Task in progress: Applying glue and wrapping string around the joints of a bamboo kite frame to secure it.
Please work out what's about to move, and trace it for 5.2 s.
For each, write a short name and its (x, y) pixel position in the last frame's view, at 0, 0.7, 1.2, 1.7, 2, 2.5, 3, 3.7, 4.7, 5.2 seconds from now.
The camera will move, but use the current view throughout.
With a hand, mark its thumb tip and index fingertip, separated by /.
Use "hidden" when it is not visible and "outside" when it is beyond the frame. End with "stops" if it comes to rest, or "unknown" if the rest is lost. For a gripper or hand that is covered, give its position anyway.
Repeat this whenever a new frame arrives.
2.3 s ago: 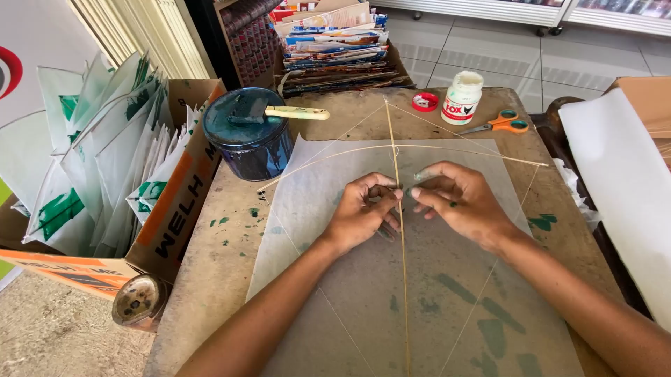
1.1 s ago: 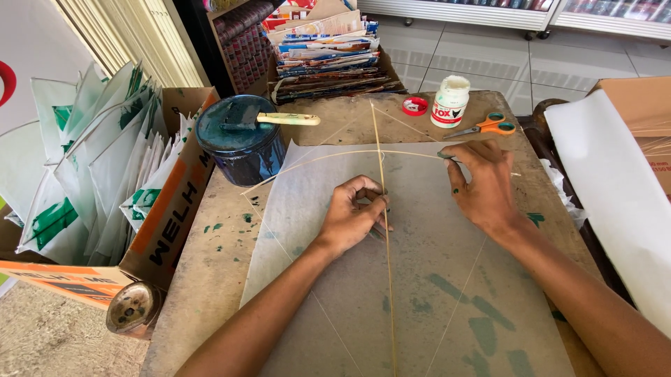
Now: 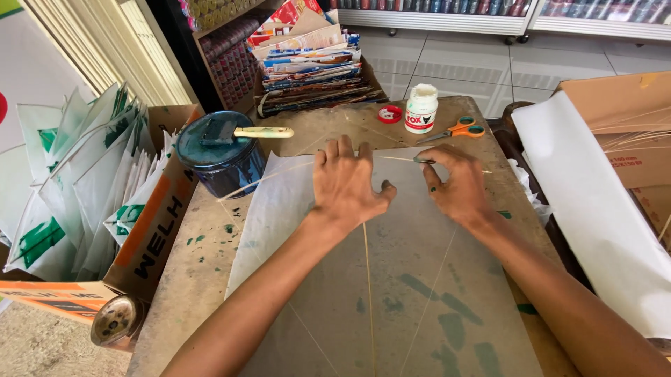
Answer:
bamboo kite frame with string: (365, 225) (351, 237) (341, 257) (337, 261) (338, 261) (340, 265) (346, 268) (345, 267) (341, 267) (336, 265)
left hand: (382, 186)/(364, 163) (366, 179)/(372, 179) (388, 181)/(389, 179) (395, 180)/(394, 178) (396, 182)/(394, 180) (390, 180)/(392, 181) (387, 183)/(390, 187) (385, 181)/(390, 181) (391, 178)/(386, 174) (395, 178)/(387, 175)
right hand: (424, 163)/(416, 157) (413, 171)/(406, 161) (411, 173)/(405, 160) (418, 173)/(411, 156) (411, 178)/(408, 157) (410, 178)/(405, 156) (412, 178)/(409, 154) (415, 172)/(413, 153) (415, 179)/(420, 151) (414, 180)/(416, 153)

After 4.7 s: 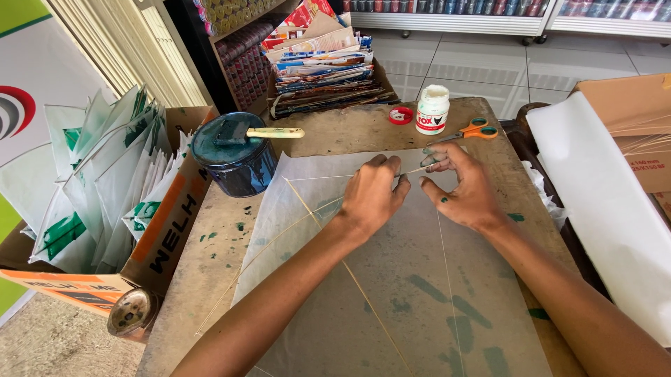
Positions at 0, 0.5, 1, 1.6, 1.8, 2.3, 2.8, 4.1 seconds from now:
bamboo kite frame with string: (348, 267) (343, 265) (343, 266) (348, 263) (349, 264) (350, 262) (369, 259) (394, 240)
left hand: (400, 179)/(395, 175) (404, 179)/(396, 176) (398, 181)/(394, 180) (402, 179)/(397, 177) (406, 179)/(399, 175) (406, 182)/(397, 176) (395, 190)/(405, 189) (307, 202)/(309, 198)
right hand: (424, 181)/(429, 152) (423, 181)/(425, 154) (424, 173)/(427, 154) (427, 173)/(433, 155) (428, 175)/(433, 156) (429, 172)/(434, 153) (415, 188)/(410, 166) (398, 188)/(384, 181)

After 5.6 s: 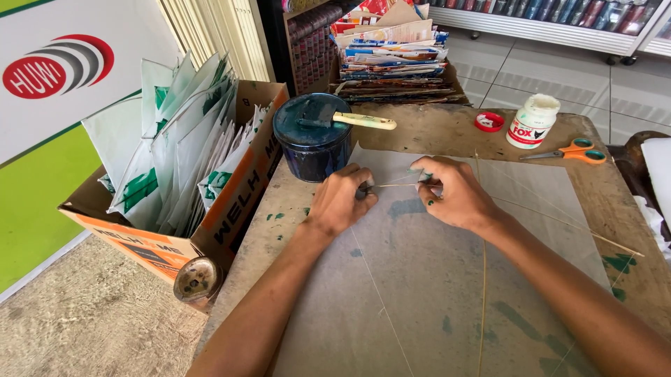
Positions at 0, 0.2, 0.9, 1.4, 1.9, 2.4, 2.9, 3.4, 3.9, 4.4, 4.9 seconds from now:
bamboo kite frame with string: (483, 254) (482, 253) (482, 251) (477, 258) (475, 258) (461, 255) (457, 255) (460, 255) (465, 256) (487, 264) (495, 269)
left hand: (367, 193)/(367, 191) (367, 194)/(367, 192) (367, 198)/(364, 194) (373, 200)/(373, 192) (371, 201)/(372, 193) (376, 200)/(386, 195) (377, 197)/(388, 195) (411, 225)/(420, 206) (411, 229)/(420, 206) (409, 225)/(410, 210) (404, 227)/(400, 225)
right hand: (423, 187)/(413, 173) (422, 189)/(412, 174) (419, 187)/(410, 173) (426, 186)/(417, 178) (492, 206)/(484, 189) (488, 199)/(479, 185) (494, 208)/(480, 192) (496, 206)/(485, 189) (496, 208)/(486, 192) (494, 202)/(481, 192) (491, 202)/(476, 192)

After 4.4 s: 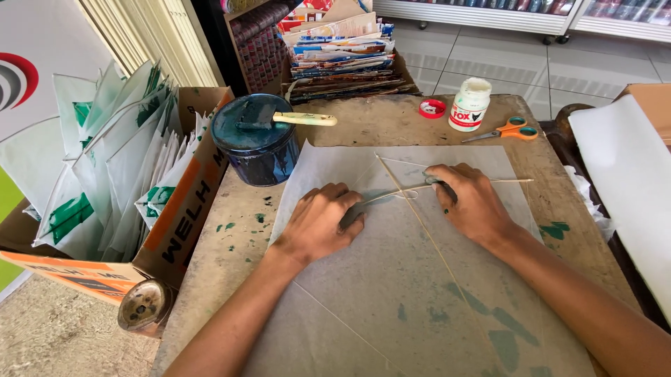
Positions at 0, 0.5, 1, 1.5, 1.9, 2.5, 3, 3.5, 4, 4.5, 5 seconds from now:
bamboo kite frame with string: (435, 246) (441, 251) (429, 243) (401, 238) (419, 243) (415, 242) stops
left hand: (360, 218)/(360, 202) (355, 220)/(351, 218) (346, 202)/(354, 200) (390, 240)/(371, 192) (408, 274)/(381, 193) (421, 286)/(393, 198) (423, 289)/(397, 199) (422, 292)/(399, 197) (424, 292)/(400, 200) (421, 290)/(399, 198) (430, 255)/(395, 184)
right hand: (440, 185)/(428, 177) (437, 186)/(422, 177) (444, 184)/(427, 172) (443, 184)/(428, 175) (444, 182)/(429, 176) (439, 183)/(429, 178) (438, 184)/(429, 181) (436, 186)/(424, 178) (408, 212)/(407, 188) (408, 212)/(400, 190) (406, 212)/(400, 184)

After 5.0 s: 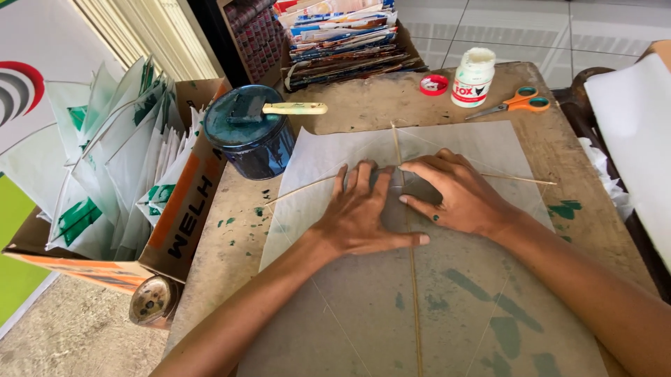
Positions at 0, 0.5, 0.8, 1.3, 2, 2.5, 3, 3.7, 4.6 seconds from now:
white Fox glue jar: (473, 79) (473, 79) (473, 79) (473, 79) (475, 77) (473, 71) (410, 128) (370, 183) (379, 194)
left hand: (429, 244)/(393, 170) (419, 222)/(400, 157) (417, 219)/(401, 157) (416, 202)/(407, 143) (476, 96)/(470, 65) (485, 92)/(467, 59) (423, 153)/(402, 108) (369, 207)/(358, 163) (376, 211)/(380, 171)
right hand: (406, 198)/(400, 169) (408, 195)/(404, 156) (407, 194)/(403, 154) (425, 163)/(432, 137) (478, 92)/(510, 48) (478, 89)/(509, 43) (416, 158)/(430, 99) (382, 213)/(388, 161) (373, 213)/(388, 205)

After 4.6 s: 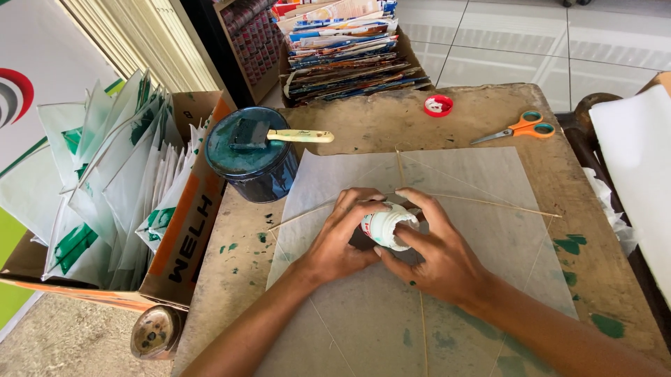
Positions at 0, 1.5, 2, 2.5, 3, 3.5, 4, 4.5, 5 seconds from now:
bamboo kite frame with string: (414, 253) (414, 253) (414, 253) (414, 253) (414, 253) (414, 253) (414, 253) (415, 240) (410, 237)
white Fox glue jar: (387, 226) (390, 228) (383, 219) (366, 201) (370, 210) stops
left hand: (383, 243)/(389, 207) (383, 246)/(391, 211) (384, 244)/(381, 199) (374, 224)/(355, 182) (377, 235)/(359, 184) (346, 219)/(353, 182) (354, 175)/(367, 165) (386, 144)/(387, 146) (387, 141)/(394, 140)
right hand: (382, 247)/(396, 239) (379, 247)/(401, 245) (390, 247)/(397, 217) (412, 222)/(424, 188) (435, 207)/(437, 182) (426, 205)/(432, 178) (423, 196)/(426, 165) (420, 185)/(429, 157) (415, 186)/(424, 156)

